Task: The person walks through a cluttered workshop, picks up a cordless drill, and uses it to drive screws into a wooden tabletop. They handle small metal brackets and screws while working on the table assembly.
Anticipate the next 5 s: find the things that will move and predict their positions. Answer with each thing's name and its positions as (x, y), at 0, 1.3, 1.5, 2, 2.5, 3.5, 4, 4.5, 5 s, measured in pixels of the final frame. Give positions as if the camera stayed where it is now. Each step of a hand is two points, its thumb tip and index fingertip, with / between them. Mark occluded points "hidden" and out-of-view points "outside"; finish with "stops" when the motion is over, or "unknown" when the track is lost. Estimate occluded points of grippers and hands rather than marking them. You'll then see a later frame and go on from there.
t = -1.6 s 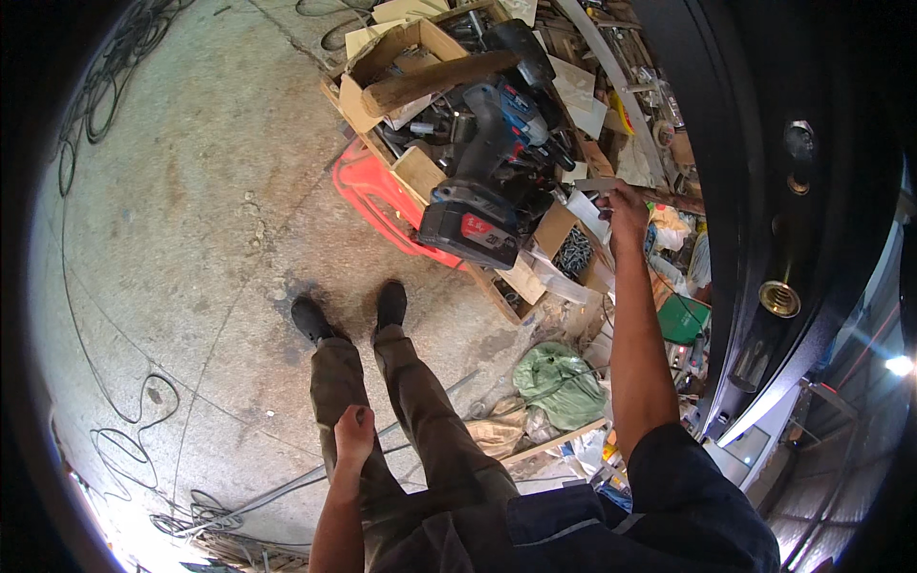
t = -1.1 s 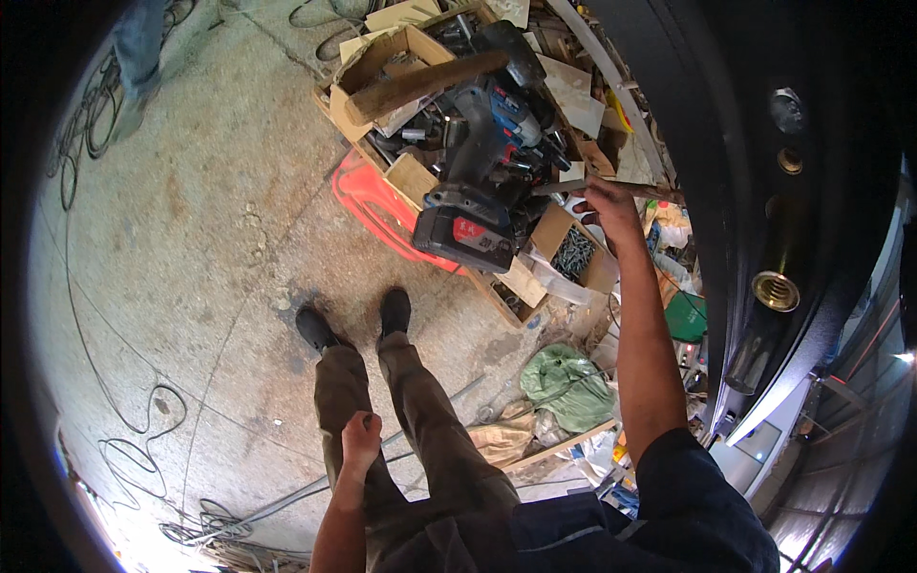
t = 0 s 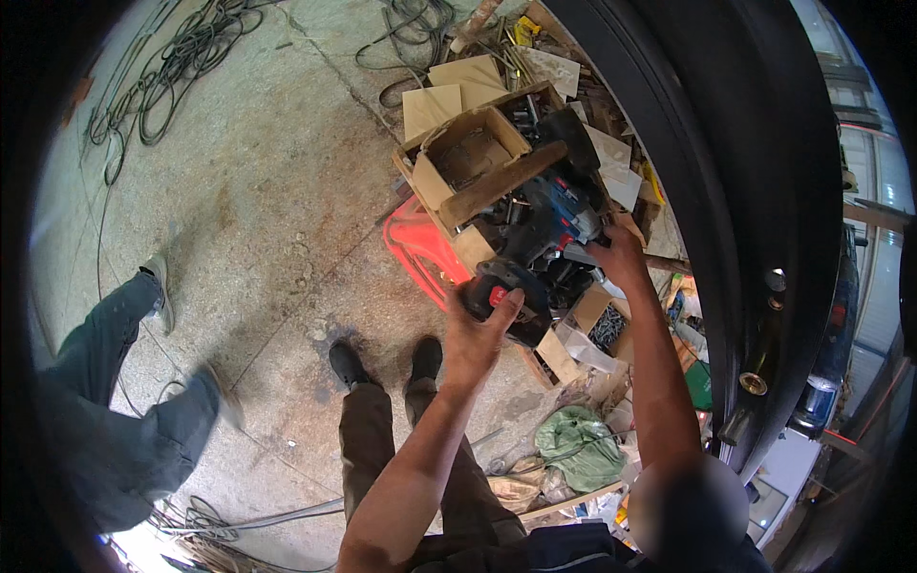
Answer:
dark cordless drill with red-labelled battery: (530, 251) (562, 302) (557, 306) (554, 311) (552, 308) (551, 341) stops
long silver angle bracket: hidden hidden hidden hidden (564, 249) (568, 263) (554, 339) (500, 418) (515, 476)
black angle bracket: hidden hidden hidden hidden hidden hidden (529, 290) (474, 408) (495, 471)
left hand: (519, 296)/(485, 284) (571, 335)/(528, 312) (566, 332)/(523, 305) (563, 336)/(515, 309) (563, 339)/(516, 306) (479, 350)/(477, 346) (535, 310)/(526, 271) (479, 375)/(487, 381) (501, 455)/(496, 451)
right hand: (590, 249)/(596, 238) (584, 224)/(580, 208) (551, 221)/(548, 203) (546, 232)/(549, 212) (569, 232)/(567, 227) (563, 229)/(569, 248) (540, 294)/(542, 313) (522, 413)/(507, 391) (545, 464)/(532, 443)

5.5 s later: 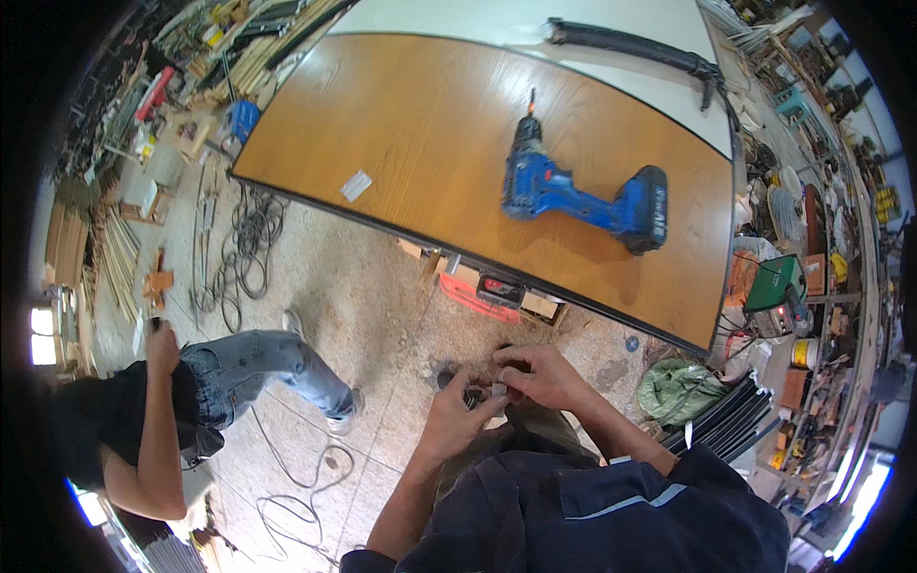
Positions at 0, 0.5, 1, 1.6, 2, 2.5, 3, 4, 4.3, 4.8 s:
long silver angle bracket: (497, 390) (479, 281) (471, 158) (450, 140) (484, 166) (495, 174) stops
black angle bracket: (474, 394) hidden hidden (452, 213) (450, 214) (448, 217) (455, 179) stops
black angle bracket: hidden (461, 314) (459, 186) (441, 172) stops
left hand: (504, 396)/(494, 381) (470, 274)/(466, 273) (461, 146)/(460, 147) (439, 129)/(439, 133) (470, 147)/(465, 148) (442, 223)/(430, 214) (439, 206)/(434, 207) (530, 367)/(527, 369) (574, 287)/(570, 282) (567, 286)/(562, 282)
right hand: (506, 372)/(500, 368) (616, 353)/(604, 350) (620, 363)/(609, 361) (609, 356)/(599, 357) (599, 353)/(588, 353) (598, 347)/(589, 350) (626, 331)/(615, 327) (587, 328)/(586, 333) (586, 435)/(585, 438) (591, 454)/(590, 451)

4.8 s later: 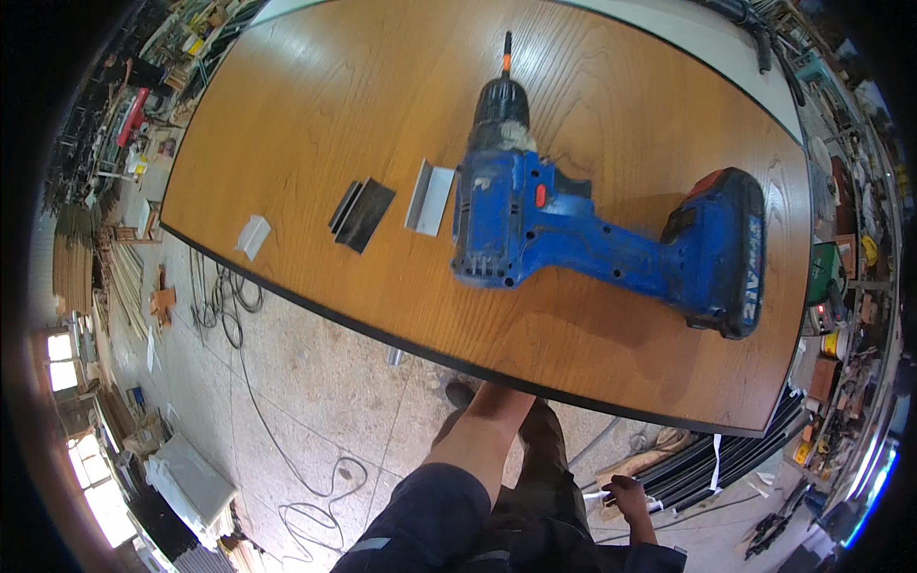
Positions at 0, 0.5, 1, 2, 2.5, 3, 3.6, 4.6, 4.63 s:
blue cordless drill: (580, 236) (580, 236) (580, 236) (555, 225) (587, 215) (563, 528) (541, 513) (661, 472) (663, 473)
small pale angle bracket: (252, 236) (252, 236) (252, 236) (252, 236) (252, 236) (252, 236) (252, 236) (271, 226) (273, 226)
small silver screw: hidden hidden hidden hidden (306, 190) (276, 284) (297, 305) (526, 220) (526, 222)
left hand: (579, 304)/(573, 297) (572, 311)/(566, 304) (567, 314)/(560, 307) (298, 317)/(305, 313) (303, 197)/(314, 197) (261, 288)/(275, 267) (281, 307)/(311, 300) (271, 237)/(267, 224) (270, 235)/(267, 223)
right hand: (608, 487)/(608, 481) (609, 477)/(607, 469) (607, 469)/(605, 461) (595, 291)/(596, 195) (605, 282)/(621, 169) (529, 560)/(567, 511) (504, 539)/(535, 479) (622, 504)/(648, 449) (622, 505)/(648, 451)

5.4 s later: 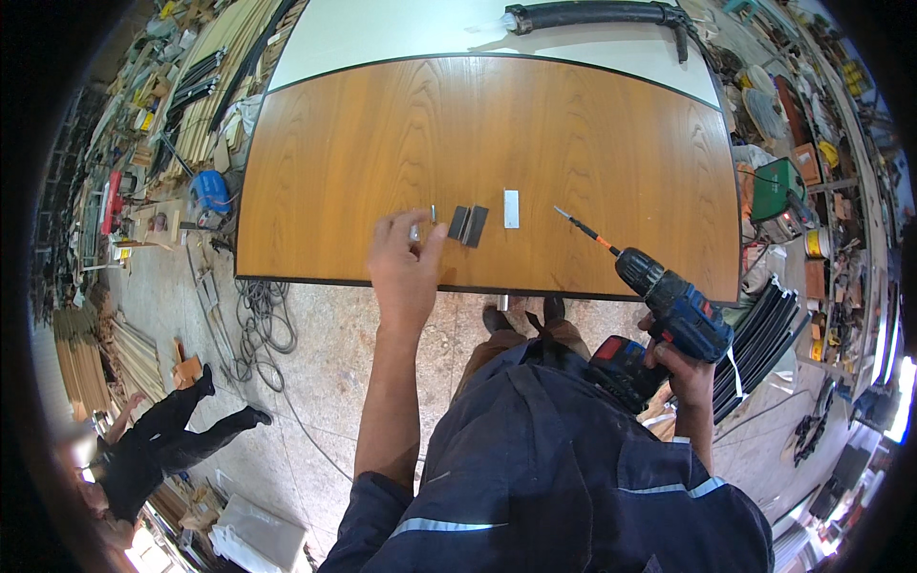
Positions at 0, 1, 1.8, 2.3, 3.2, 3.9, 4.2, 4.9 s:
blue cordless drill: (671, 322) (678, 321) (676, 327) (687, 332) (688, 271) (683, 266) stops
black angle bracket: (476, 226) (476, 226) (463, 213) (490, 339) (507, 314) (524, 305) (517, 307) (512, 330)
black angle bracket: (458, 222) (456, 217) (423, 208) (433, 215) stops
small silver screw: (560, 212) (571, 207) (572, 212) (549, 245) (531, 291) (531, 292) (535, 286) (520, 288)
left hand: (440, 229)/(424, 214) (451, 234)/(445, 228) (459, 231)/(448, 222) (489, 337)/(491, 331) (509, 316)/(494, 301) (515, 304)/(509, 294) (518, 303)/(513, 295) (523, 333)/(509, 316)
right hand: (656, 347)/(660, 308) (665, 346)/(668, 306) (662, 352)/(666, 311) (674, 360)/(672, 320) (695, 307)/(672, 274) (691, 303)/(667, 269) (691, 300)/(669, 264) (685, 305)/(661, 261)

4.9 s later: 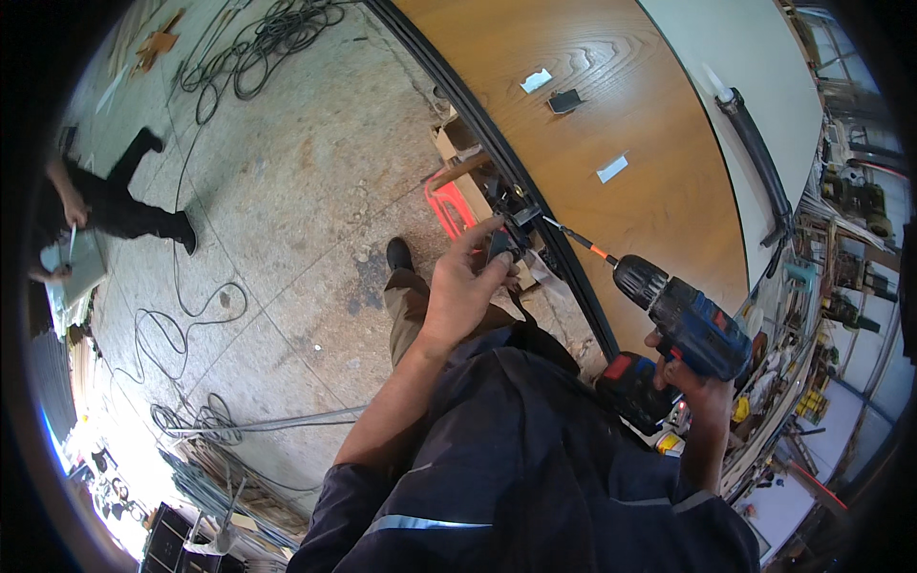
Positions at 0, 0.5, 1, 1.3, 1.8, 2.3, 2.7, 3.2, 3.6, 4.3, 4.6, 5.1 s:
blue cordless drill: (685, 332) (684, 337) (684, 340) (685, 339) (685, 335) (685, 334) (681, 322) (681, 305) stops
black angle bracket: (503, 245) (503, 252) (513, 230) (518, 228) (514, 219) (519, 220) stops
left hand: (506, 258)/(503, 234) (495, 261)/(497, 242) (525, 232)/(507, 224) (522, 227)/(512, 224) (528, 219)/(507, 205) (527, 229)/(523, 218) (535, 231)/(532, 227) (537, 229)/(535, 241) (535, 231)/(538, 236) (536, 229)/(533, 247) stops

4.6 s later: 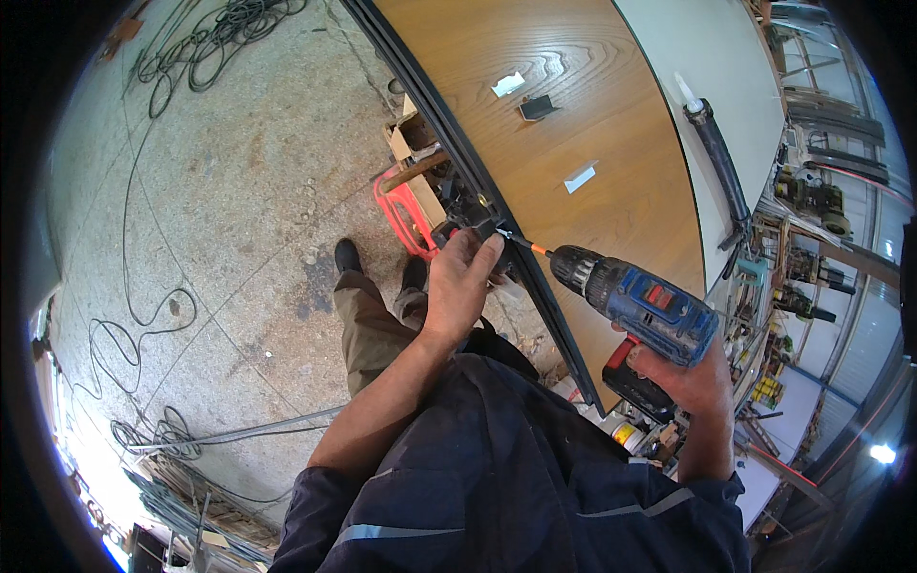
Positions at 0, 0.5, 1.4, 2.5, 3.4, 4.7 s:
right hand: (627, 358)/(634, 317) (627, 358)/(634, 317) (635, 356)/(638, 320) (642, 357)/(655, 308) (637, 362)/(644, 313) (630, 373)/(631, 301)

